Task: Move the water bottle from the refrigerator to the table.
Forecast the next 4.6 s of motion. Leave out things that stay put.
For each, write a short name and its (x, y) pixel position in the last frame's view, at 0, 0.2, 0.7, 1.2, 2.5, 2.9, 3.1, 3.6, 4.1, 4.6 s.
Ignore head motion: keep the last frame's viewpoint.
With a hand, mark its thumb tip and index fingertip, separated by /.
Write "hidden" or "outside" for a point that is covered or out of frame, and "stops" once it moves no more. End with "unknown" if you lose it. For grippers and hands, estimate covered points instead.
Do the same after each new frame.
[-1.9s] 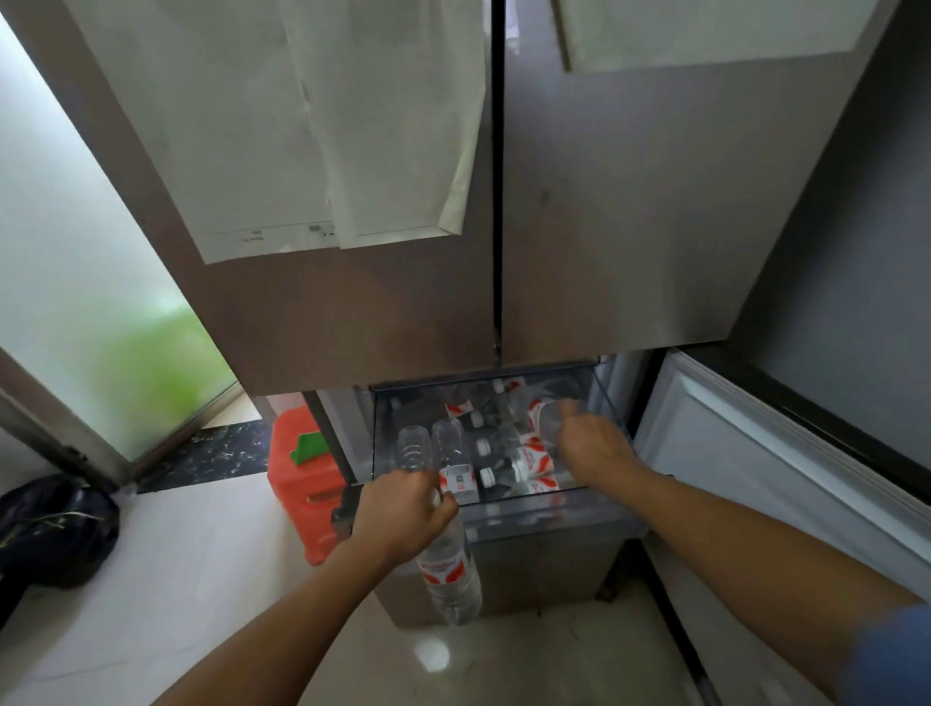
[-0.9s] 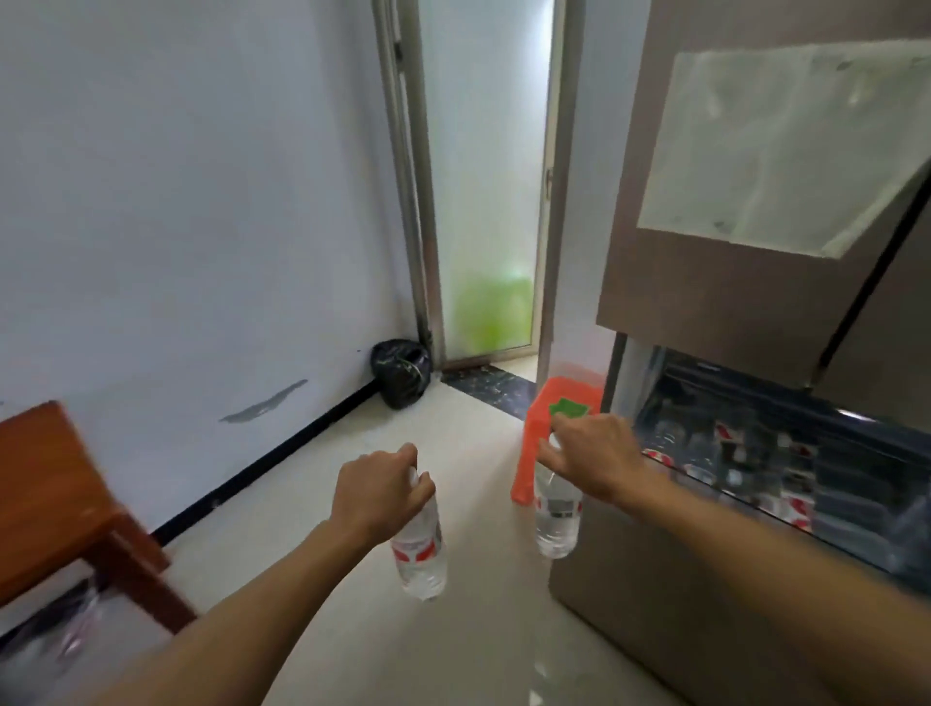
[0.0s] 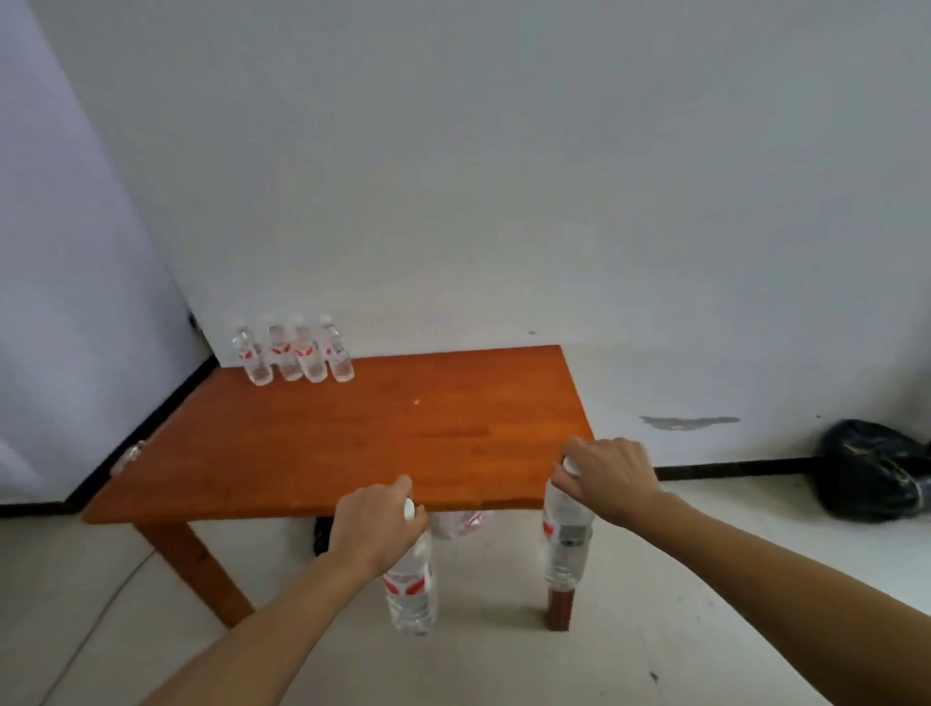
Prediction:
clear water bottle with red label: (409, 578) (382, 508) (288, 431) (208, 381) (215, 359) (215, 359) hidden hidden hidden hidden
clear water bottle with red label: (567, 530) (501, 454) (375, 381) (271, 357) (244, 358) (244, 358) hidden hidden hidden hidden
left hand: (426, 498)/(406, 505) (386, 444)/(370, 451) (279, 380)/(270, 387) (211, 350)/(203, 351) (230, 319)/(238, 317) (304, 374)/(314, 372) (338, 452)/(348, 450) outside outside unknown
right hand: (550, 456)/(576, 463) (483, 402)/(504, 406) (357, 349)/(375, 349) (266, 333)/(278, 333) (265, 331)/(276, 326) (324, 396)/(343, 391) (353, 493)/(383, 487) outside unknown

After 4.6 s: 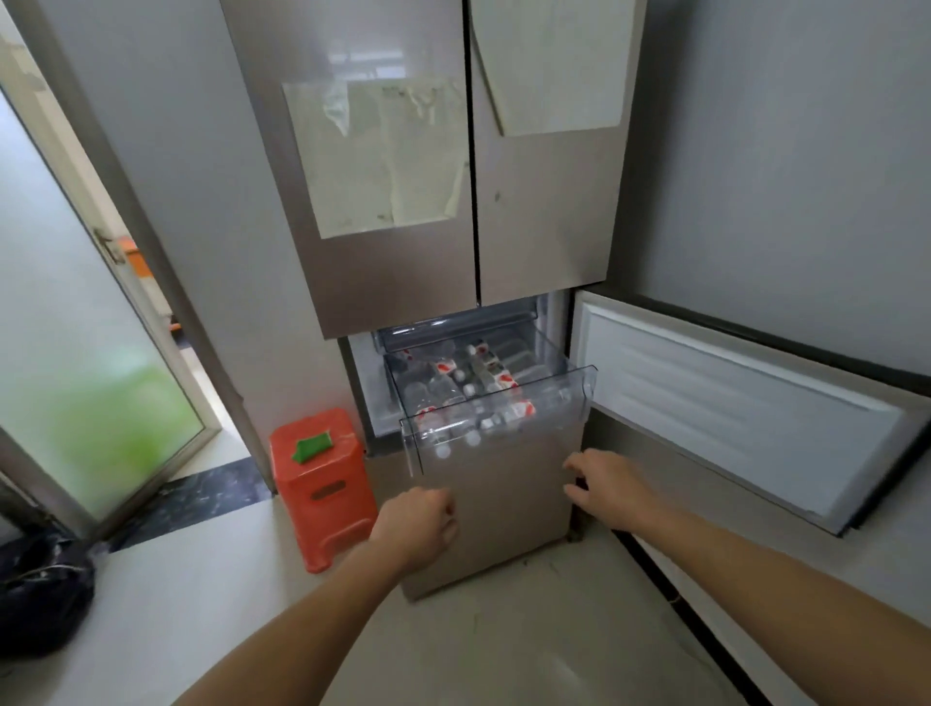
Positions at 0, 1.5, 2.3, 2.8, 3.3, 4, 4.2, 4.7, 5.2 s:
clear water bottle with red label: hidden (451, 400) (431, 348) (379, 375) (389, 403) (391, 407) (380, 413) (326, 560) outside
clear water bottle with red label: hidden (436, 343) (436, 343) (436, 343) (435, 348) (450, 328) (446, 310) (402, 380) outside
left hand: (454, 517)/(450, 512) (421, 396)/(412, 410) (407, 324)/(393, 340) (340, 346)/(331, 371) (361, 371)/(346, 397) (373, 366)/(350, 389) (367, 368)/(337, 397) (279, 522)/(253, 553) outside
right hand: (560, 485)/(561, 463) (435, 379)/(447, 389) (447, 357)/(454, 366) (431, 426)/(416, 434) (437, 412)/(415, 408) (430, 363)/(436, 353) (422, 339)/(431, 329) (326, 405)/(337, 390) outside

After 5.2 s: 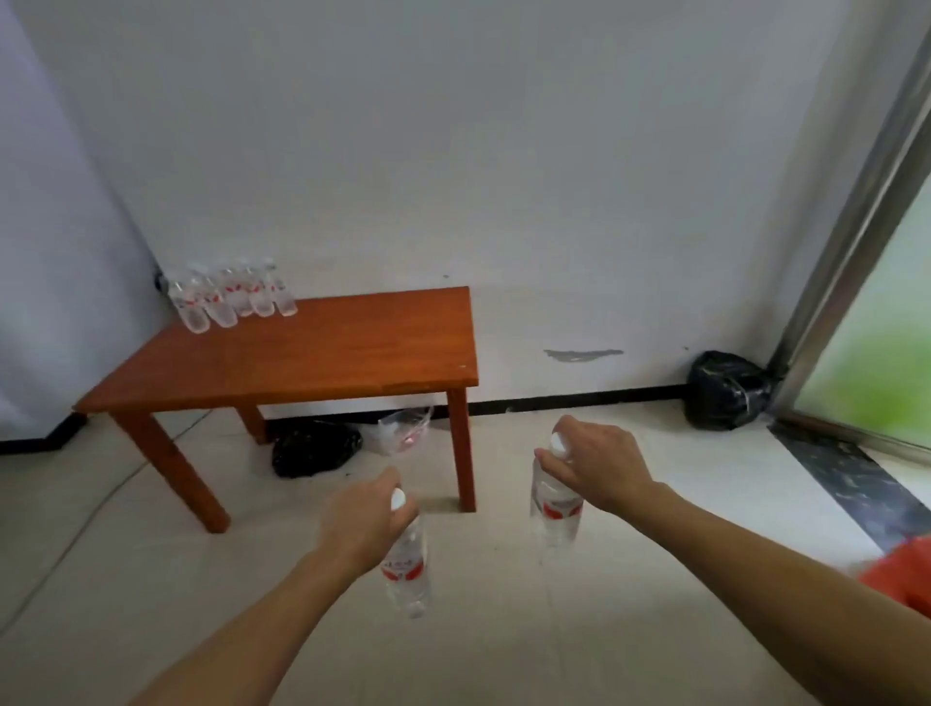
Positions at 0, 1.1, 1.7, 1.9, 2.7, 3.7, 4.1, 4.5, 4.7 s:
clear water bottle with red label: (406, 560) (181, 350) (181, 297) (192, 286) (224, 280) hidden hidden hidden hidden
clear water bottle with red label: (556, 498) (233, 291) (201, 256) (202, 246) (210, 244) hidden hidden hidden hidden
left hand: (417, 495)/(399, 502) (176, 330)/(163, 336) (186, 280)/(181, 281) (197, 269)/(196, 270) (228, 270)/(228, 265) (281, 311)/(291, 310) (324, 397)/(342, 396) (454, 491)/(472, 489) (556, 531)/(571, 529)
right hand: (534, 447)/(557, 435) (251, 300)/(268, 297) (235, 273)/(250, 273) (237, 266)/(250, 266) (243, 274)/(252, 267) (287, 332)/(304, 333) (308, 452)/(331, 460) (426, 612)/(457, 636) outside

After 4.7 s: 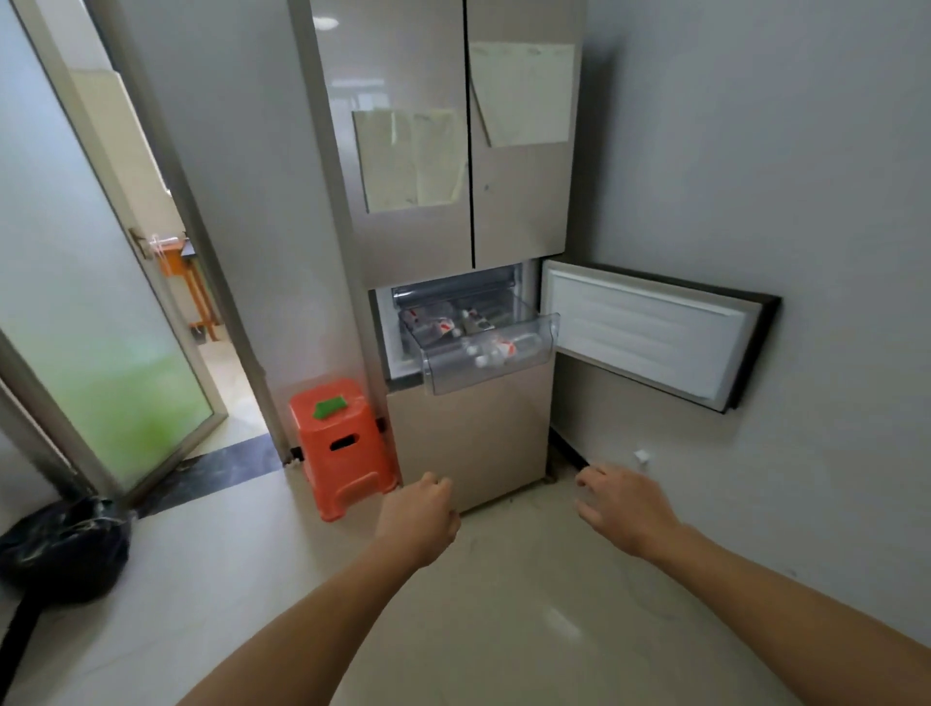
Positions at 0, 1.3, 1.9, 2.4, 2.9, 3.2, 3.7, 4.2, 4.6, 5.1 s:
clear water bottle with red label: hidden (493, 316) (484, 339) (492, 310) (521, 298) (520, 299) (520, 289) (500, 270) (490, 339) (362, 612)
clear water bottle with red label: hidden (495, 311) (495, 311) (495, 311) (495, 311) (491, 311) (481, 298) (478, 268) (473, 364) outside
left hand: (456, 508)/(446, 502) (470, 324)/(464, 327) (458, 334)/(455, 338) (456, 331)/(449, 335) (475, 343)/(465, 340) (483, 328)/(475, 326) (476, 294)/(464, 297) (456, 261)/(442, 270) (436, 351)/(416, 373) outside
right hand: (575, 496)/(576, 480) (507, 307)/(505, 303) (476, 345)/(465, 346) (489, 316)/(480, 308) (521, 303)/(524, 298) (518, 303)/(522, 301) (514, 283)/(521, 285) (487, 257)/(491, 260) (459, 324)/(452, 326) (303, 626)/(290, 600)

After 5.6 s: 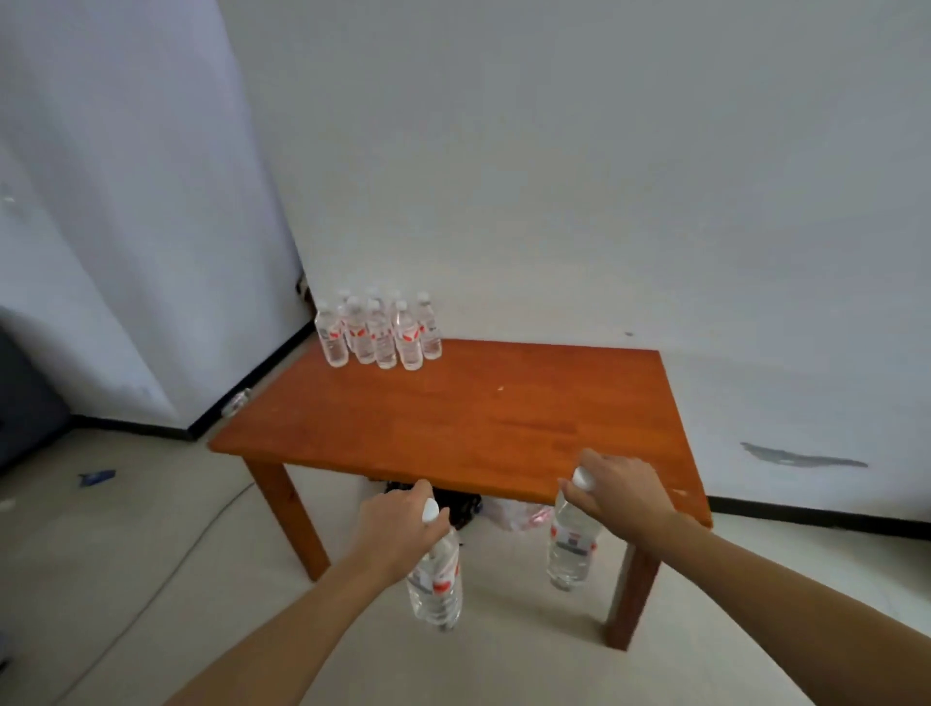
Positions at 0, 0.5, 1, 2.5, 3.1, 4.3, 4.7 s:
clear water bottle with red label: (573, 536) (443, 385) (362, 334) (349, 313) hidden hidden hidden
clear water bottle with red label: (435, 572) (359, 412) (301, 340) (320, 310) hidden hidden hidden
left hand: (448, 504)/(423, 511) (358, 391)/(344, 401) (314, 334)/(308, 333) (397, 331)/(406, 329) (545, 567)/(571, 569) unknown
right hand: (558, 474)/(586, 477) (431, 363)/(443, 359) (367, 325)/(378, 325) (419, 356)/(439, 350) (569, 676)/(631, 691) unknown

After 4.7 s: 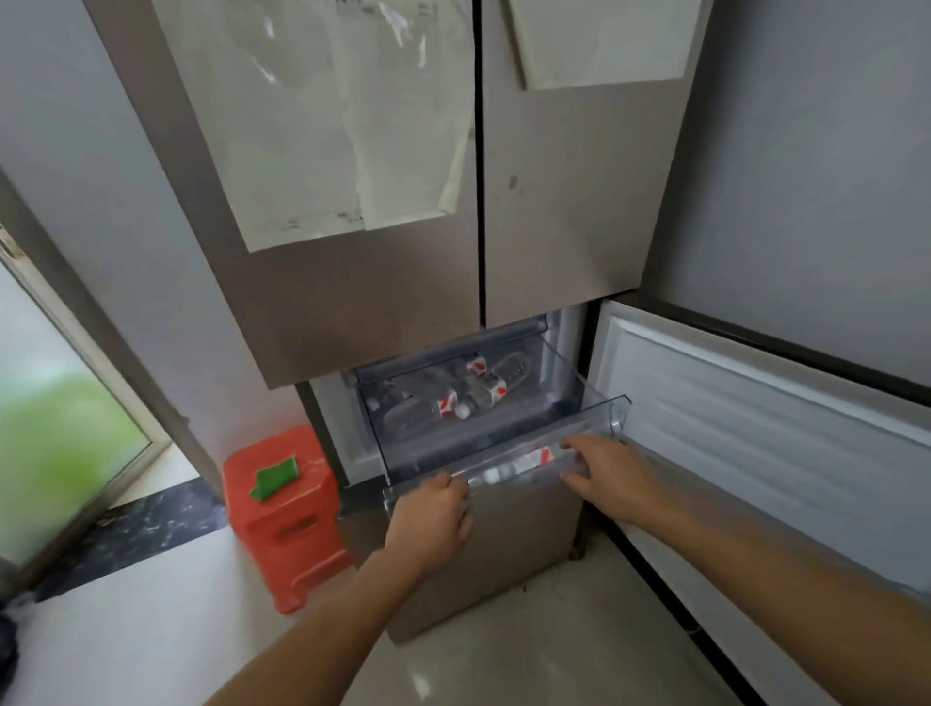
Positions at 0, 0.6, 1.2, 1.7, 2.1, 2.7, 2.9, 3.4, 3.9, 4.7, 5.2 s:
clear water bottle with red label: (529, 463) (529, 448) (527, 439) (502, 416) (468, 432) (443, 441) (453, 434) (468, 394) (401, 647) hidden hidden
clear water bottle with red label: (493, 387) (493, 387) (493, 387) (493, 387) (493, 387) (505, 389) (508, 398) (543, 364) (478, 488) hidden hidden
left hand: (471, 505)/(466, 491) (470, 435)/(459, 454) (456, 435)/(441, 450) (450, 396)/(439, 420) (438, 392)/(428, 413) (408, 407)/(401, 422) (431, 385)/(417, 404) (452, 335)/(428, 349) (344, 582)/(312, 627) unknown
right hand: (559, 470)/(560, 442) (527, 441)/(524, 432) (516, 436)/(504, 424) (512, 424)/(487, 405) (495, 429)/(464, 412) (493, 412)/(491, 412) (499, 395)/(490, 387) (531, 318)/(546, 316) (456, 459)/(461, 433) unknown

